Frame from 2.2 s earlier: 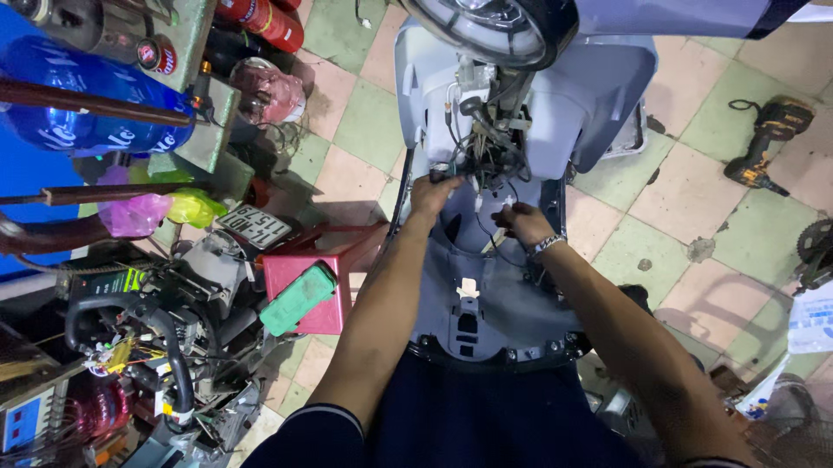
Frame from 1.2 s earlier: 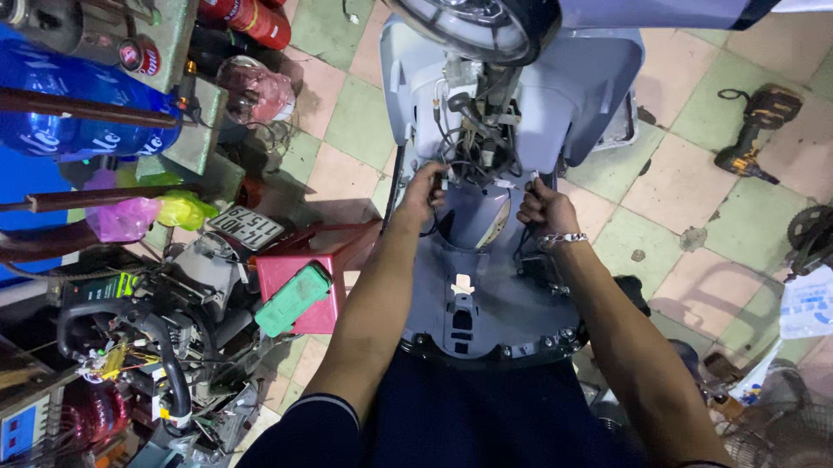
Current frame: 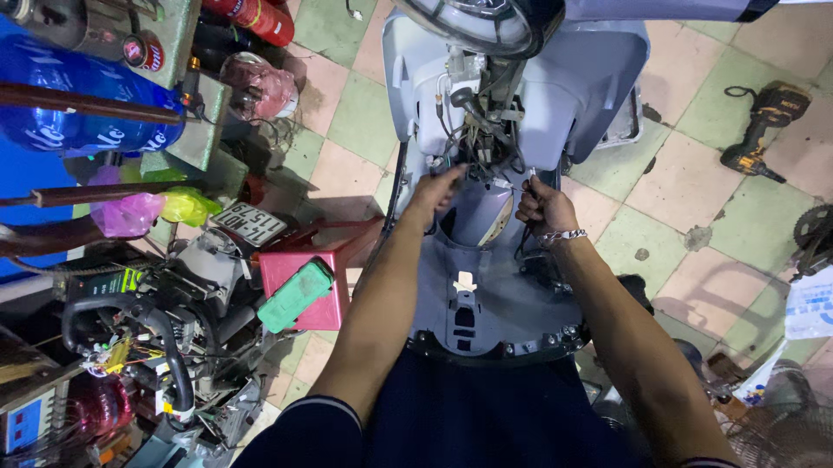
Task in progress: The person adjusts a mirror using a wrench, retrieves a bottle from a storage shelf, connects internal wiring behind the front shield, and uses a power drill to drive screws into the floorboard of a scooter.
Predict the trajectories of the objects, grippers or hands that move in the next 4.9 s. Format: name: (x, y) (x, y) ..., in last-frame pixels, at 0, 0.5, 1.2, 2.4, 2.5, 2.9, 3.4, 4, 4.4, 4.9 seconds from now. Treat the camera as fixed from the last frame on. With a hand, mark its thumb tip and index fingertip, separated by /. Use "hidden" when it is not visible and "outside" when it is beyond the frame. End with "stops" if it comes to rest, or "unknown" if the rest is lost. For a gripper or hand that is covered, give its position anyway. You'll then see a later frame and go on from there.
black wire with white connector: (530, 173) (519, 180) (470, 207) (477, 194) (482, 192) (487, 187) (480, 190) (458, 191) stops
black wire with white connector: hidden hidden hidden hidden hidden hidden hidden hidden (432, 150) (434, 175)
left hand: (460, 171)/(452, 189) (477, 181)/(464, 180) (470, 175)/(451, 172) (473, 177)/(470, 177) (474, 178)/(470, 178) (477, 179)/(476, 183) (471, 189)/(466, 197) (437, 184)/(439, 182) (416, 147)/(421, 163) (422, 177)/(418, 182)
right hand: (535, 176)/(528, 188) (523, 182)/(520, 198) (472, 219)/(474, 225) (482, 203)/(475, 213) (484, 199)/(476, 211) (493, 191)/(489, 204) (483, 194)/(482, 206) (441, 178)/(449, 190) (449, 177)/(449, 179) (450, 170)/(444, 175)

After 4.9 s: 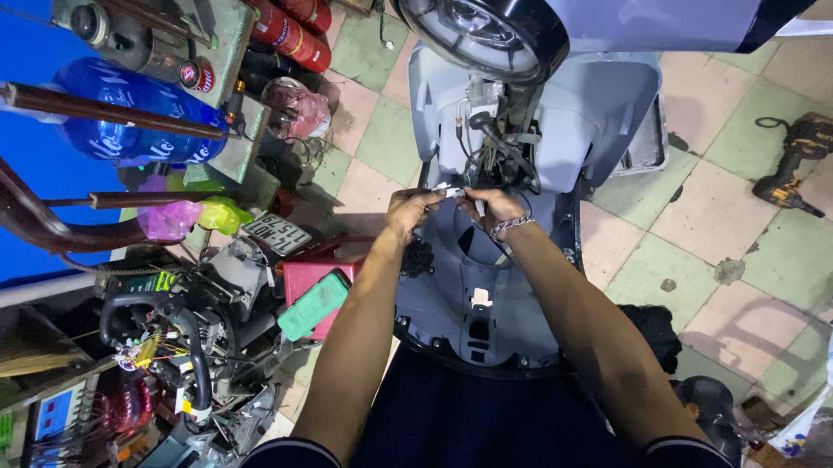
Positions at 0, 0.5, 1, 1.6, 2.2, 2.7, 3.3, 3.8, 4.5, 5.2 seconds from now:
grey-blue scooter front shield panel: (488, 289) (488, 289) (488, 289) (488, 289) (488, 289) (488, 289) (488, 289) (488, 289) (488, 289) (488, 271)
black wire with white connector: (479, 207) (479, 208) (473, 209) (478, 214) (474, 209) (468, 210) (468, 211) (468, 212) (463, 211) (478, 206)
black wire with white connector: (453, 192) (453, 194) (455, 194) (465, 205) (453, 202) (453, 203) (449, 206) (448, 203) (448, 202) (460, 204)
left hand: (441, 194)/(437, 198) (440, 196)/(441, 199) (447, 197)/(446, 205) (457, 200)/(458, 207) (455, 209)/(455, 209) (447, 210)/(447, 204) (443, 206)/(441, 212) (437, 201)/(441, 216) (443, 196)/(445, 211) (400, 219)/(398, 218)
right hand: (468, 188)/(462, 193) (468, 188)/(462, 192) (467, 185)/(463, 190) (475, 194)/(470, 200) (467, 193)/(472, 202) (463, 194)/(467, 198) (464, 195)/(465, 197) (463, 195)/(466, 196) (458, 196)/(459, 200) (559, 215)/(554, 210)

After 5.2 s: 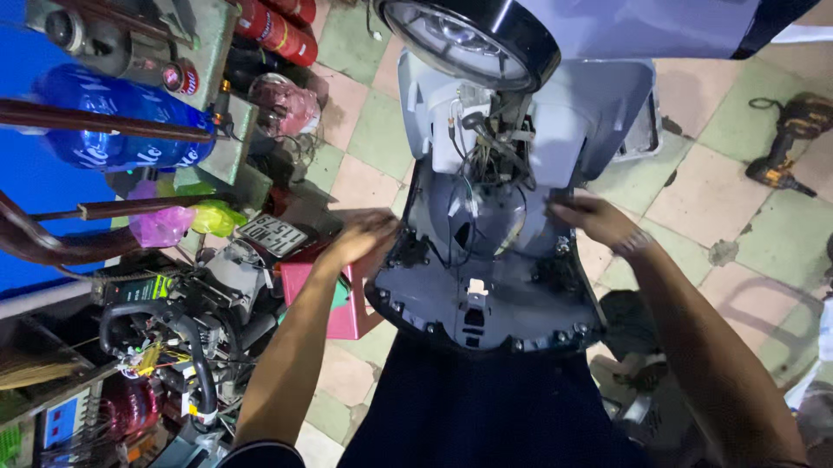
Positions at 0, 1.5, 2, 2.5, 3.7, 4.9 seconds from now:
grey-blue scooter front shield panel: (484, 273) (506, 165) (502, 166) (492, 168) (423, 201) (509, 173)
left hand: (394, 224)/(393, 221) (379, 81)/(400, 81) (397, 61)/(383, 54) (394, 36)/(412, 39) (445, 221)/(441, 226) (403, 156)/(425, 162)
right hand: (554, 215)/(549, 208) (676, 108)/(659, 121) (655, 92)/(657, 98) (643, 41)/(648, 39) (571, 146)/(555, 144) (449, 152)/(471, 113)

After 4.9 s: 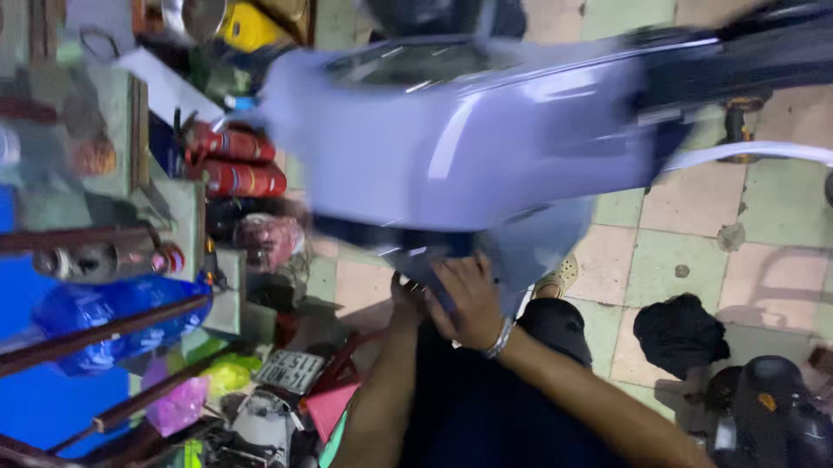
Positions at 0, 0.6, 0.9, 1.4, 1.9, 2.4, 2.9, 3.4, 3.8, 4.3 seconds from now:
grey-blue scooter front shield panel: (501, 257) (450, 262) (458, 268) (453, 276) (445, 270) (466, 278) (527, 246) stops
left hand: (396, 265)/(418, 262) (417, 239)/(429, 236) (416, 223)/(427, 219) (413, 219)/(423, 213) (422, 221)/(432, 218) (420, 294)/(426, 286) (547, 307)/(549, 302) (663, 236)/(656, 234) (727, 151)/(714, 149) (673, 109)/(670, 112)
right hand: (439, 286)/(447, 250) (367, 230)/(371, 207) (374, 226)/(389, 207) (387, 227)/(400, 207) (374, 223)/(381, 201) (492, 315)/(485, 280) outside outside outside outside

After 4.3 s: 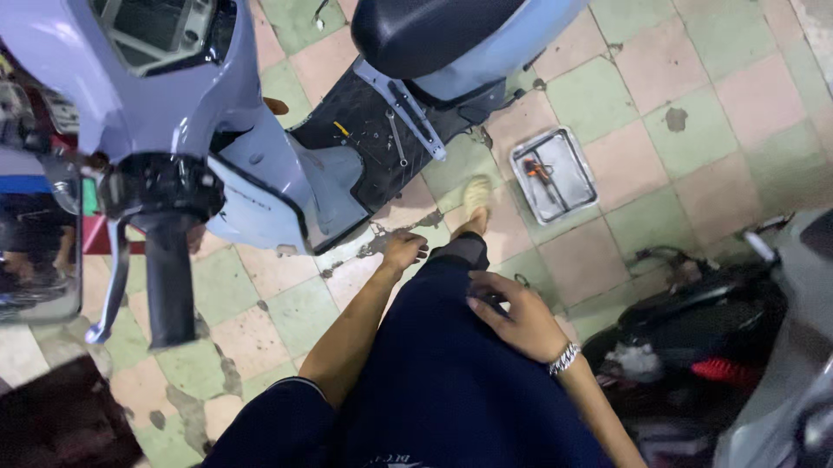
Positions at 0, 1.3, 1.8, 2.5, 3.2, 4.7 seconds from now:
red and grey cordless drill: hidden outside (485, 143) (462, 143) (463, 152) (453, 160)
left hand: (424, 239)/(427, 240) outside (462, 169)/(445, 158) (366, 164)/(364, 165) (372, 163)/(368, 162) (397, 207)/(393, 203)
right hand: (472, 302)/(472, 274) outside (489, 145)/(475, 109) (460, 167)/(450, 164) (456, 173)/(450, 168) (455, 180)/(448, 181)

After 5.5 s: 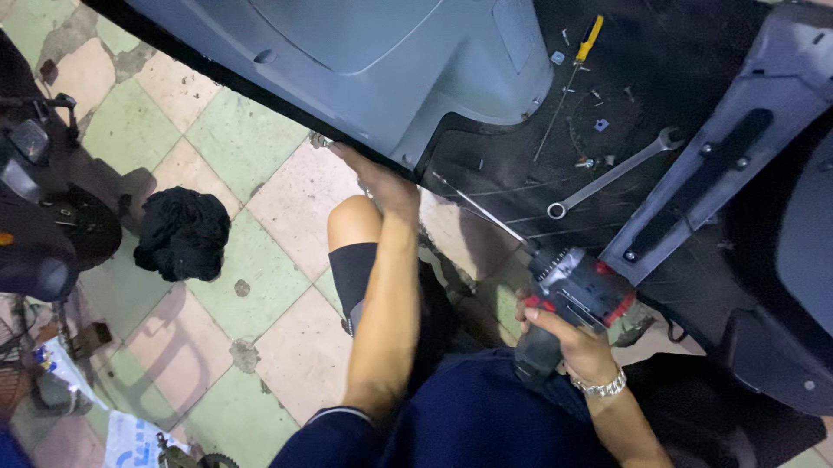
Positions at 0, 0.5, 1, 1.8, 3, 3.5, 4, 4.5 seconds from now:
red and grey cordless drill: (575, 296) (541, 267) (546, 242) (545, 235) (621, 317) (655, 351) (626, 350) (633, 350)
small metal screw: (439, 177) (410, 162) (410, 158) (409, 158) (410, 158) (410, 158) (410, 158) hidden
left hand: (335, 152)/(345, 125) (338, 156)/(352, 129) (338, 159)/(350, 129) (336, 158)/(355, 122) (512, 145)/(506, 127) (581, 107)/(574, 91) (447, 148)/(472, 155) (450, 155)/(464, 164)
right hand: (532, 313)/(528, 299) (506, 286)/(503, 275) (512, 266)/(508, 260) (510, 266)/(505, 258) (561, 325)/(563, 309) (591, 347)/(582, 333) (556, 350)/(559, 323) (555, 355)/(562, 326)

